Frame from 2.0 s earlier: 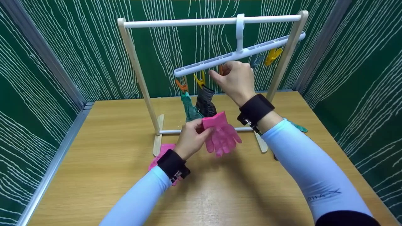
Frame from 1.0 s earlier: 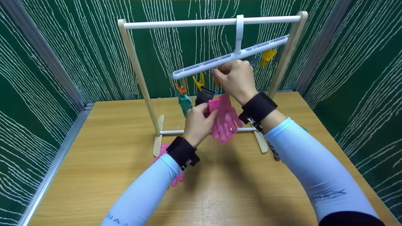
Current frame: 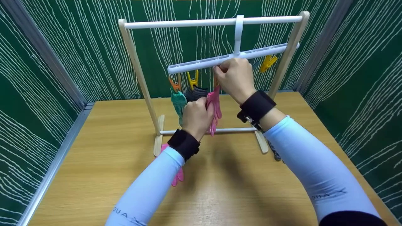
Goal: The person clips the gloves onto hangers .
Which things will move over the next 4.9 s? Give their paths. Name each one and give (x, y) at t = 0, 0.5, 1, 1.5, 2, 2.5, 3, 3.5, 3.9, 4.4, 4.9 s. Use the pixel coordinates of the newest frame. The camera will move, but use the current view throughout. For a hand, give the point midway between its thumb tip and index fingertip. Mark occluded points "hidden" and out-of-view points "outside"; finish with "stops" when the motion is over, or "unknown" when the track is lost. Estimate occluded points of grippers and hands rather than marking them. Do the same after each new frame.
pink knit glove: (215, 110) (212, 98) (212, 96) (212, 93) (213, 92) (214, 91) (211, 91) (204, 90) (200, 92) (193, 92) (187, 95)
white hanger with coloured clips: (237, 56) (236, 57) (237, 57) (237, 56) (238, 57) (237, 56) (235, 56) (229, 56) (226, 55) (222, 55) (217, 56)
left hand: (219, 103) (218, 103) (217, 102) (217, 99) (218, 99) (219, 99) (216, 98) (210, 98) (206, 96) (199, 93) (193, 92)
right hand: (226, 70) (225, 70) (224, 69) (224, 69) (224, 70) (220, 70) (217, 72) (212, 71) (213, 72) (230, 77) (252, 85)

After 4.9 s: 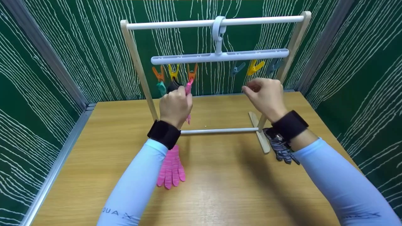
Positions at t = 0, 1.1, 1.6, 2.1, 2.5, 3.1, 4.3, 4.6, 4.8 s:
white hanger with coloured clips: (219, 56) (213, 57) stops
right hand: (253, 86) (287, 119) (292, 127) (292, 132) (291, 133) (289, 134) (287, 140) stops

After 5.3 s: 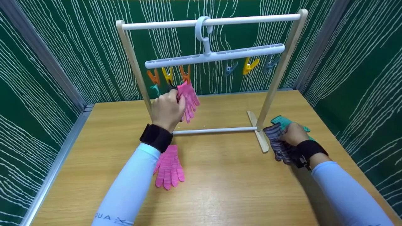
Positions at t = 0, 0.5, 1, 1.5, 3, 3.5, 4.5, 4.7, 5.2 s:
grey striped glove: (280, 143) (281, 140) (284, 137) (286, 133) (280, 127) (273, 123) (251, 115) (245, 113) (235, 113)
left hand: (188, 95) (190, 95) (190, 94) (192, 93) (200, 92) (209, 94) (222, 101) (225, 103) (227, 105)
right hand: (290, 136) (294, 133) (296, 129) (298, 126) (288, 119) (284, 116) (264, 110) (259, 109) (251, 109)

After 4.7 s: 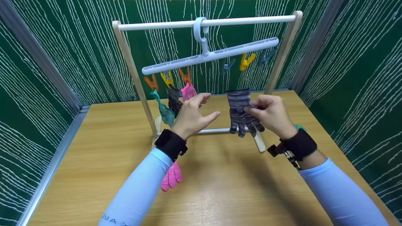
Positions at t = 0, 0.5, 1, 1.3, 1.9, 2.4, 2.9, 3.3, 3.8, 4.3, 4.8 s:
grey striped glove: (242, 113) (232, 113) (224, 114) (221, 115) (217, 116) (215, 116) stops
right hand: (256, 109) (248, 109) (240, 109) (236, 109) (232, 109) (232, 101) (236, 82) (237, 69) (235, 62) (232, 59) (230, 59)

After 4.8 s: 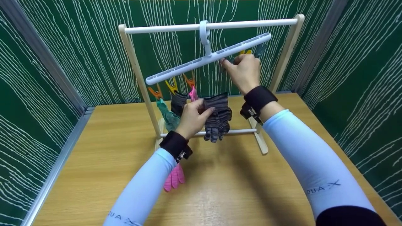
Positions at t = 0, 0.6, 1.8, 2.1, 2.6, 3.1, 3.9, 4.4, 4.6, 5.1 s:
grey striped glove: (217, 117) (215, 110) (214, 92) (215, 90) (216, 87) stops
left hand: (220, 108) (218, 103) (217, 97) (217, 97) (218, 95) (220, 92) stops
right hand: (233, 62) (235, 64) (237, 67) (236, 67) (234, 68) (234, 69) stops

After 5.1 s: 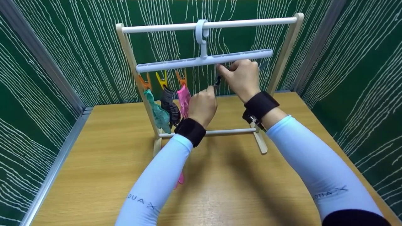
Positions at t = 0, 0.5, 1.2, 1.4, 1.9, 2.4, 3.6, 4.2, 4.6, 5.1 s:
right hand: (230, 69) (232, 70) (238, 71) (240, 72) (250, 76) (264, 85) (299, 102) (299, 114) (298, 120) (295, 122)

